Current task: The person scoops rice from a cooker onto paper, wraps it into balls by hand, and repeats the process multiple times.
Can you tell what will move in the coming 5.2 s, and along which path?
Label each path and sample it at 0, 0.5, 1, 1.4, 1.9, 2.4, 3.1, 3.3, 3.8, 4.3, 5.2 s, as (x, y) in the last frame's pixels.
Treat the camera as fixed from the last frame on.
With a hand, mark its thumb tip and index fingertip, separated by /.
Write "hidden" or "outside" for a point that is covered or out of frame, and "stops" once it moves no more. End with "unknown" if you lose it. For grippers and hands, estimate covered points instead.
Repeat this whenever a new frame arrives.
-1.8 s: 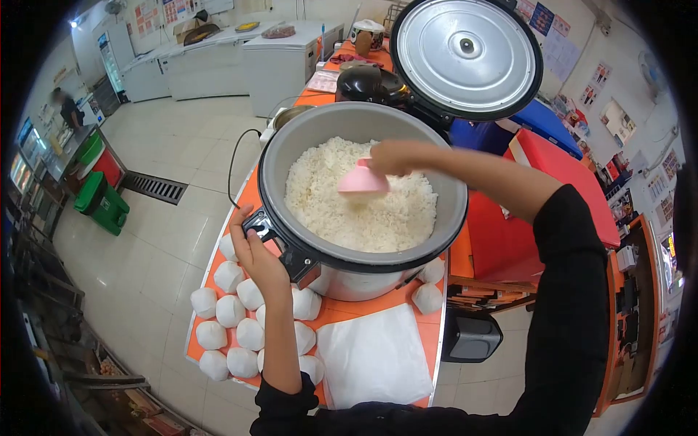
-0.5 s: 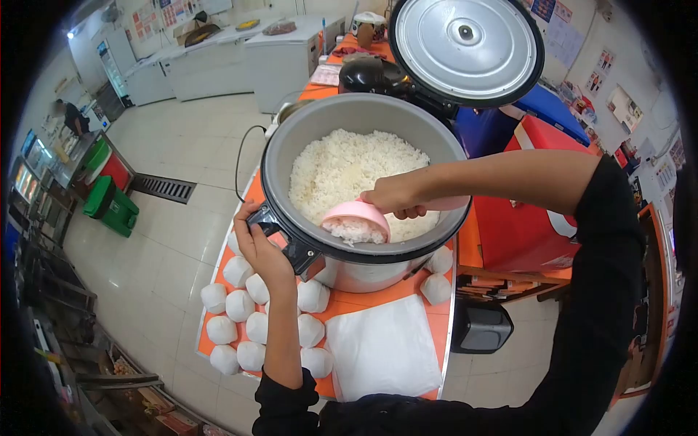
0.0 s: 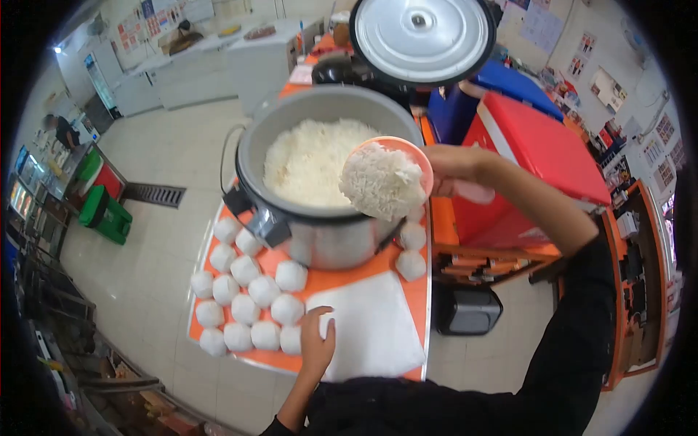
pink plastic rice scoop: (397, 169) (371, 309) (358, 327) (348, 151) (357, 185) stops
white wrapping paper sheet: (365, 327) (365, 327) (365, 327) (365, 327) (362, 330) (363, 337) (361, 332) (360, 329) (359, 335) (366, 344) (361, 343)
portion of white rice: (382, 182) (369, 320) (365, 327) (362, 333) (362, 333) (362, 347) (360, 344) (360, 344) (360, 344) hidden hidden
left hand: (330, 322)/(319, 308) (359, 360)/(327, 332) (360, 371)/(328, 333) (339, 378)/(342, 363) (338, 370)/(339, 365) (342, 368)/(330, 352) (324, 354)/(322, 358) (332, 361)/(325, 357) (388, 374)/(365, 352) (375, 375)/(357, 357) (343, 359)/(343, 354)
right hand: (400, 176)/(407, 185) (378, 312)/(377, 303) (372, 344)/(379, 332) (377, 171)/(369, 153) (363, 375)/(361, 369) (372, 388)/(366, 384) (400, 335)/(405, 339) (388, 327)/(389, 318) (357, 324)/(352, 315) (366, 363)/(362, 352) (384, 347)/(384, 347)

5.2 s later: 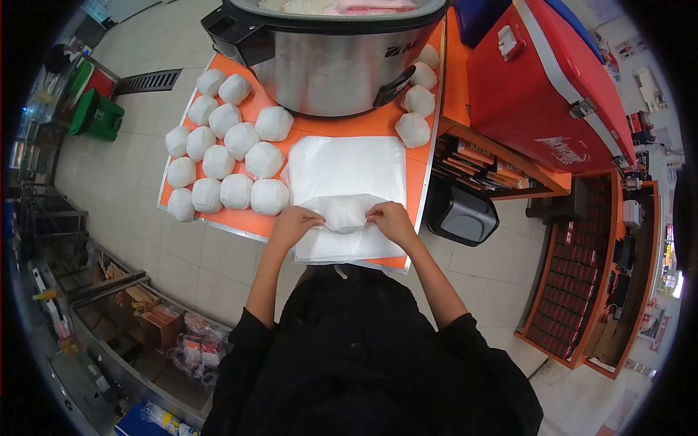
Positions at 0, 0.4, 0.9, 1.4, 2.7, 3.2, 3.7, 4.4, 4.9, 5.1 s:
pink plastic rice scoop: (369, 7) (369, 7) (369, 7) (369, 7) (369, 7) (369, 7) (335, 16) outside (322, 20) outside
white wrapping paper sheet: (345, 213) (346, 209) (349, 215) (337, 190) (398, 176) (456, 81) (455, 72) stops
left hand: (320, 225)/(321, 219) (326, 207)/(340, 189) (335, 228)/(327, 202) (337, 218)/(312, 187) (392, 191)/(371, 158) (323, 203)/(320, 182) (191, 50)/(182, 34) (204, 12)/outside (208, 18)/outside (206, 16)/outside
right hand: (369, 218)/(369, 218) (367, 198)/(363, 193) (368, 227)/(369, 202) (339, 188)/(346, 170) (422, 167)/(411, 164) (447, 80)/(453, 85) (355, 11)/(347, 7) outside (312, 10)/(333, 21) outside/(360, 6)

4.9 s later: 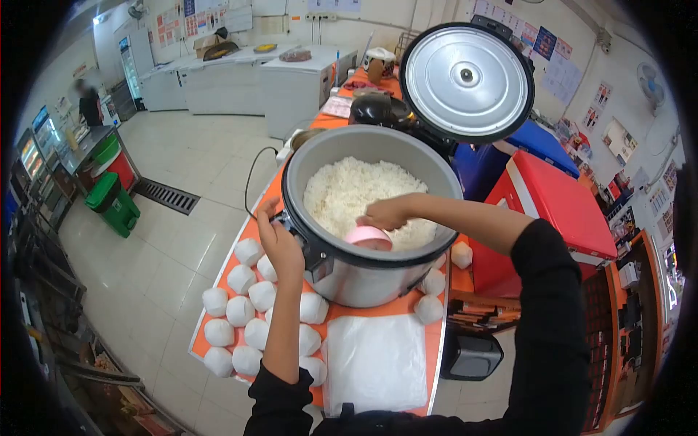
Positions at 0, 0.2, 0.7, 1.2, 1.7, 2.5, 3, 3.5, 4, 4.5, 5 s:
pink plastic rice scoop: (369, 237) (383, 207) (347, 175) (360, 229) (382, 217) (351, 226) (361, 215) (364, 223) (399, 211) (448, 309) (407, 332)
portion of white rice: hidden hidden hidden hidden hidden hidden hidden (357, 237) (392, 218) (439, 308) (401, 334)
left hand: (276, 224)/(277, 201) (276, 223)/(278, 200) (278, 218)/(282, 199) (278, 223)/(284, 203) (279, 222)/(285, 202) (276, 223)/(284, 205) (275, 223)/(282, 204) (276, 223)/(282, 203) (274, 222)/(279, 204) (353, 380)/(349, 370) (375, 380)/(358, 357)
right hand: (359, 223)/(374, 232) (380, 208)/(397, 219) (357, 165)/(357, 169) (366, 208)/(382, 230) (380, 213)/(393, 217) (353, 214)/(367, 237) (361, 205)/(379, 226) (368, 206)/(384, 226) (399, 211)/(420, 203) (442, 314)/(442, 325) (415, 322)/(414, 332)

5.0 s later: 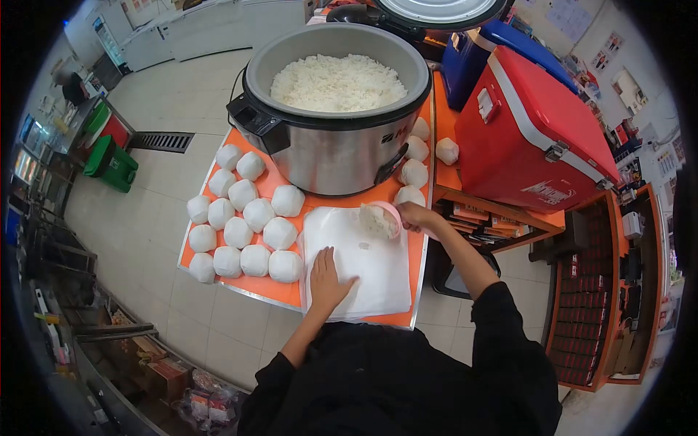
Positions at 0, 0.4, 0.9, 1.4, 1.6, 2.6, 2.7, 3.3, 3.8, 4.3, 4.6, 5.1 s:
pink plastic rice scoop: (382, 219) (364, 207) (376, 216) (380, 235) (376, 238) (364, 251) (360, 257) (350, 255) (351, 63) (326, 88) stops
portion of white rice: (376, 222) (363, 214) (373, 221) (378, 242) (374, 244) (360, 264) (359, 263) (355, 260) (352, 258) (352, 258) (352, 258) (353, 275)
left hand: (351, 275)/(331, 248) (344, 247)/(329, 212) (350, 267)/(331, 215) (349, 267)/(330, 215) (350, 268)/(331, 214) (340, 291)/(332, 235) (347, 298)/(324, 253) (349, 303)/(318, 263) (320, 311)/(321, 291) (323, 297)/(322, 290) (342, 313)/(342, 308) (328, 291)/(322, 274)
right hand: (391, 209)/(390, 221) (371, 191)/(375, 200) (381, 203)/(385, 215) (379, 218)/(393, 229) (377, 223)/(391, 235) (372, 239)/(379, 238) (369, 259)/(377, 252) (359, 273)/(365, 255) (373, 97)/(375, 71) (345, 303)/(345, 292) (354, 288)/(356, 285) (359, 323)/(351, 314)

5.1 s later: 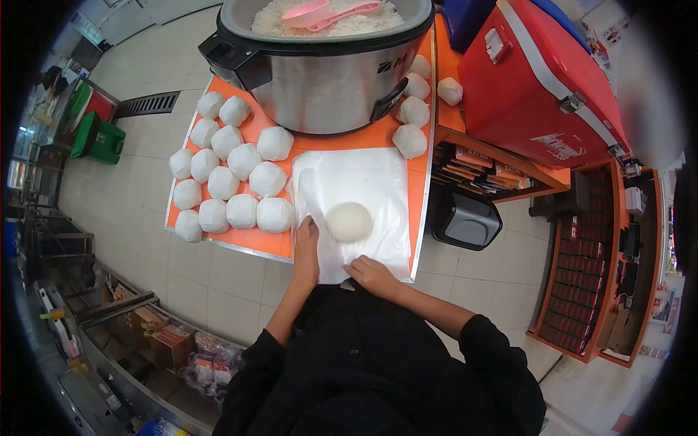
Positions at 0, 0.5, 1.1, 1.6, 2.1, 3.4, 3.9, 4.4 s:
white wrapping paper sheet: (351, 218) (351, 208) (351, 203) (353, 209) (354, 209) (352, 208) (356, 221) (353, 224)
left hand: (322, 240)/(314, 222) (307, 233)/(307, 234) (363, 259)/(355, 233) (377, 252)/(355, 223) unknown
right hand: (357, 276)/(347, 266) (400, 230)/(398, 230) (348, 178)/(348, 163) (351, 188)/(353, 181) (374, 186)/(371, 182) (349, 192)/(357, 183) (351, 239)/(347, 222) (370, 246)/(378, 224)

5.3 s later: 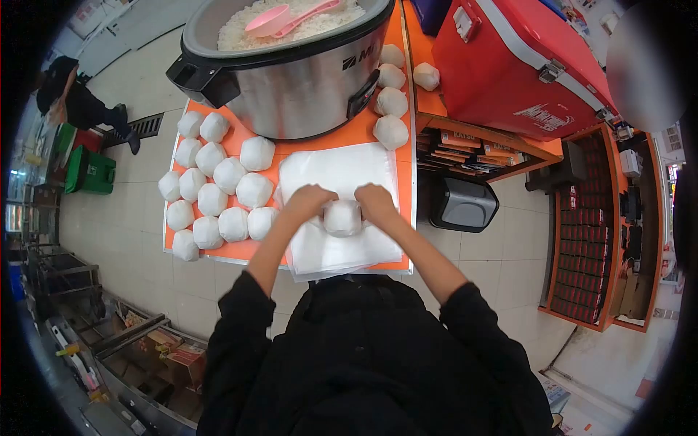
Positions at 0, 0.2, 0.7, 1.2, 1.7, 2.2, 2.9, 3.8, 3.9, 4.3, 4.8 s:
pink plastic rice scoop: (273, 22) (273, 22) (273, 22) (273, 22) (273, 22) (273, 22) (278, 36) outside outside (239, 25) (304, 34)
white wrapping paper sheet: (342, 217) (344, 222) (340, 207) (328, 204) (421, 98) (414, 87) stops
left hand: (323, 210)/(333, 203) (322, 222)/(328, 204) (341, 235)/(320, 203) (322, 206)/(315, 185) (353, 171)/(305, 149) (256, 171)/(205, 162) (169, 82)/(157, 71) (174, 68)/(169, 60) (171, 66)/(168, 56) stops
right hand: (363, 208)/(364, 204) (364, 225)/(362, 216) (339, 221)/(358, 193) (331, 217)/(346, 174) (425, 98)/(431, 103) (420, 37)/(432, 24) outside outside outside (235, 11)/(239, 15) (306, 18)/(319, 22)

